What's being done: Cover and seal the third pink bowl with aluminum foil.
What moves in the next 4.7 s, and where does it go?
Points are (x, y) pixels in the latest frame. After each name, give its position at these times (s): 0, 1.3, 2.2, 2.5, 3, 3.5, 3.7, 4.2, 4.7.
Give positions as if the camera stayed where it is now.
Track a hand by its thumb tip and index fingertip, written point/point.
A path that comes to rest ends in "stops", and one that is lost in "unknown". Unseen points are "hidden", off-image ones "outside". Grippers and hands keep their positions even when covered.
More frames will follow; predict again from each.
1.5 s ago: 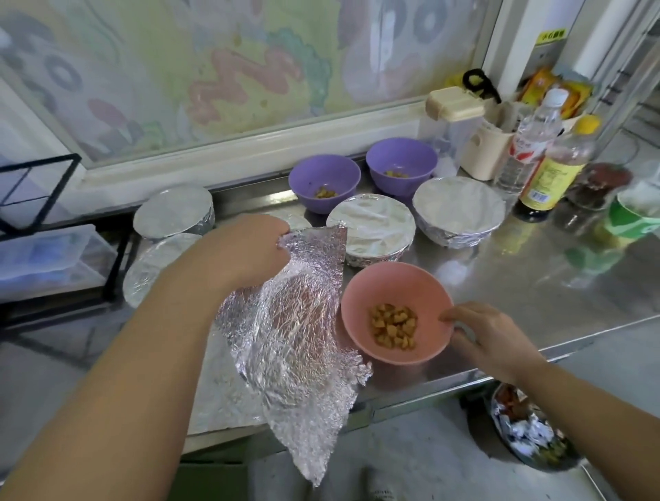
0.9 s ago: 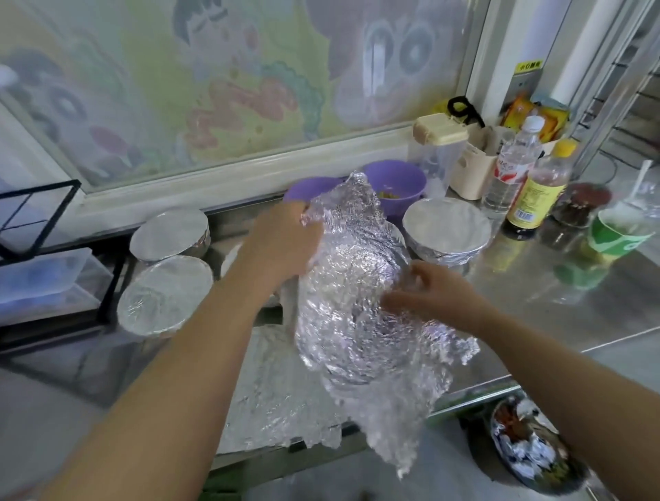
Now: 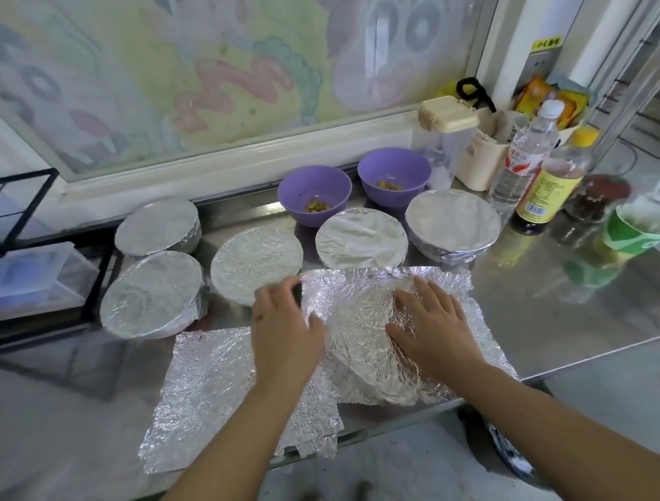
crinkled aluminum foil sheet: (390, 333) (394, 353) (394, 357) (397, 357) (394, 353) (393, 354) (391, 353) (393, 344) (384, 337)
left hand: (316, 318)/(301, 283) (412, 420)/(383, 321) (414, 419)/(383, 320) (415, 417)/(383, 317) (413, 418)/(381, 320) (416, 417)/(383, 321) (417, 415)/(382, 321) (426, 408)/(380, 318) (434, 392)/(372, 323)
right hand: (387, 324)/(396, 288) (394, 294)/(402, 313) (357, 297)/(355, 302) (352, 303)/(345, 308) (384, 282)/(377, 271) (417, 299)/(406, 292) (418, 297)/(408, 289) (435, 325)/(427, 309) (426, 294)/(425, 282)

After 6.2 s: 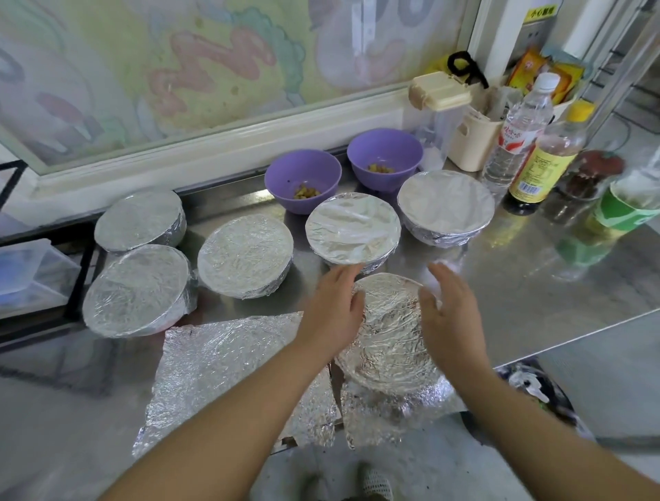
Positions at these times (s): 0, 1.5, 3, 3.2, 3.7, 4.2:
pink bowl with food pieces: (390, 339) (399, 360) (402, 354) stops
crinkled aluminum foil sheet: (390, 337) (399, 355) (402, 350) stops
left hand: (362, 291)/(361, 262) (370, 293)/(369, 288) (359, 293)/(357, 281) (372, 289)/(373, 278) (352, 296)/(358, 289) (370, 287)/(374, 279)
right hand: (423, 293)/(429, 269) (412, 297)/(411, 296) (385, 288)/(381, 281) (388, 287)/(383, 289) (372, 287)/(366, 280) (385, 286)/(385, 291)

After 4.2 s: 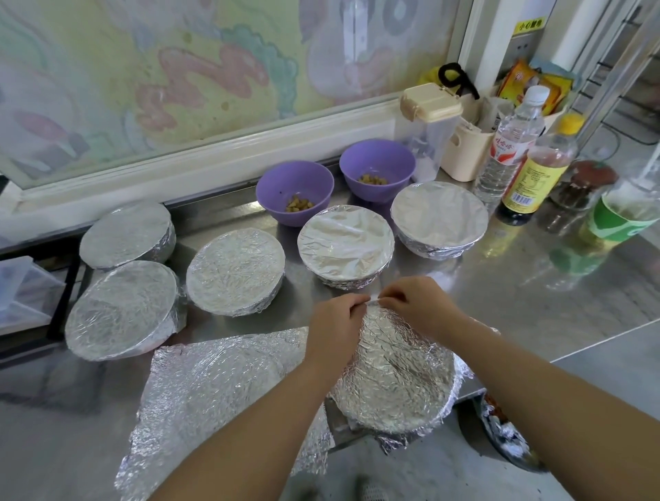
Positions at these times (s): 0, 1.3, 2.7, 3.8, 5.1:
pink bowl with food pieces: (394, 372) (386, 366) (386, 374) (391, 372) (384, 352)
crinkled aluminum foil sheet: (394, 368) (386, 362) (386, 370) (391, 369) (384, 348)
left hand: (363, 303)/(367, 294) (366, 300)/(366, 290) (357, 307)/(364, 304) (355, 305)/(361, 301) (359, 289)/(363, 283)
right hand: (379, 301)/(379, 306) (390, 303)/(379, 294) (401, 311)/(366, 302) (376, 300)/(380, 308) (406, 296)/(419, 323)

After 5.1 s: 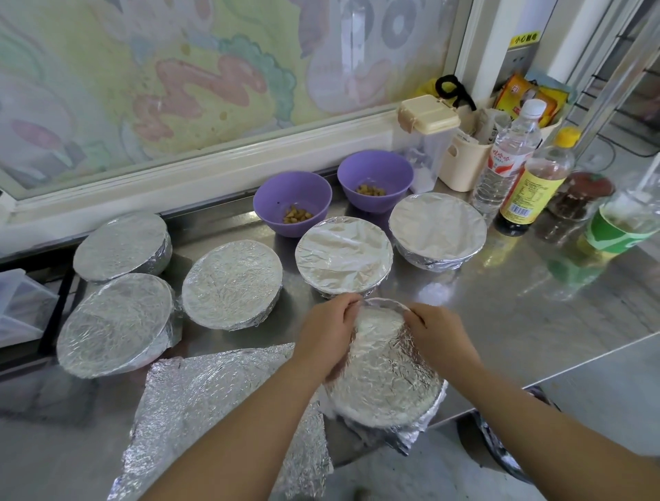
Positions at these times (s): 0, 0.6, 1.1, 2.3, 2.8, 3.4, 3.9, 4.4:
pink bowl with food pieces: (383, 368) (387, 365) (406, 370) (410, 343) (411, 343) (409, 342) (412, 339) (414, 336)
crinkled aluminum foil sheet: (383, 364) (389, 359) (407, 366) (410, 334) (411, 335) (409, 334) (413, 332) (415, 330)
left hand: (357, 303)/(361, 296) (370, 339)/(337, 300) (398, 348)/(400, 324) (364, 375)/(369, 384) (381, 401)/(357, 376) (372, 383)/(371, 378) (379, 379)/(373, 378) (387, 380)/(397, 378)
right hand: (405, 310)/(418, 337) (401, 304)/(401, 318) (436, 323)/(434, 302) (404, 402)/(401, 386) (408, 401)/(413, 398) (408, 399)/(414, 397) (394, 402)/(398, 387) (392, 377)/(400, 387)

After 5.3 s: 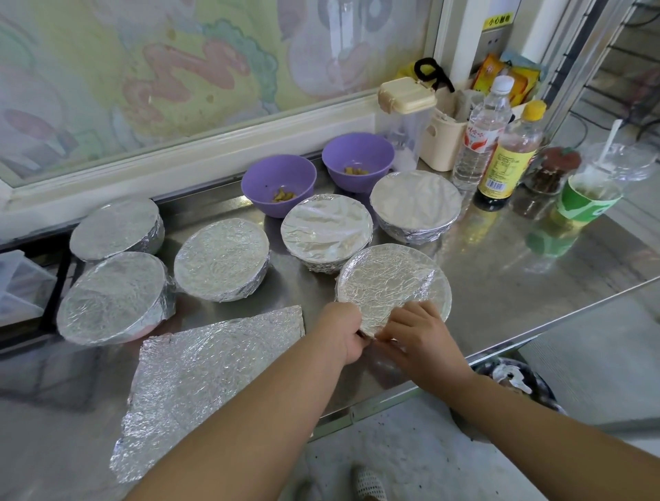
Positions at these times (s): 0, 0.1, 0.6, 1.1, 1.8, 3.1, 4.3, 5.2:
pink bowl with food pieces: (393, 295) (394, 295) (392, 298) (393, 298) (396, 298) (400, 287) (405, 284) (408, 284)
crinkled aluminum foil sheet: (393, 290) (394, 290) (392, 292) (393, 292) (396, 292) (401, 282) (406, 279) (409, 279)
left hand: (352, 330)/(363, 312) (353, 331)/(365, 313) (358, 328)/(369, 309) (372, 328)/(378, 317) (352, 308)/(346, 309) (368, 312)/(365, 333) (370, 331)/(366, 314) (368, 322)/(375, 323)
right hand: (373, 338)/(383, 343) (375, 336)/(385, 343) (401, 344)/(409, 344) (397, 352)/(404, 347) (409, 350)/(409, 328) (374, 327)/(381, 330) (383, 317)/(388, 326) (381, 324)/(385, 326)

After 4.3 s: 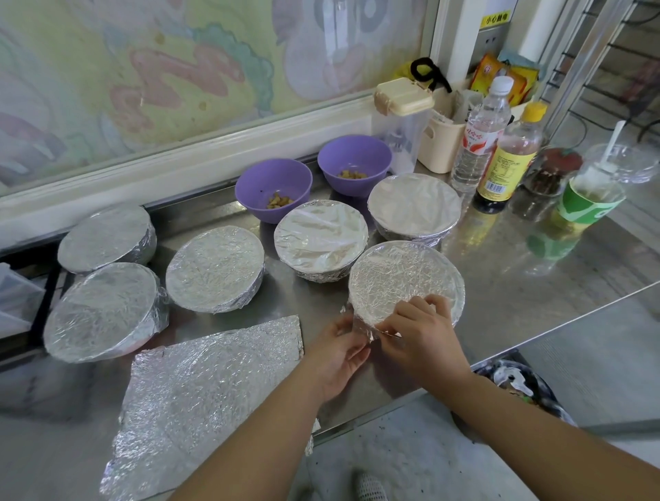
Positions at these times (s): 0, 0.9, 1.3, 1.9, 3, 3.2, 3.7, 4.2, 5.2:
left hand: (369, 341)/(366, 323) (368, 332)/(375, 334) (368, 308)/(372, 320) (362, 304)/(363, 324) (367, 291)/(381, 298) (360, 311)/(359, 289) (401, 339)/(398, 341) (417, 348)/(406, 341) (413, 339)/(401, 338)
right hand: (383, 327)/(388, 337) (381, 335)/(385, 337) (424, 262)/(435, 248) (431, 261)/(435, 251) (415, 277)/(433, 241) (401, 361)/(404, 332) (417, 349)/(427, 346) (419, 358)/(423, 341) (412, 349)/(426, 348)

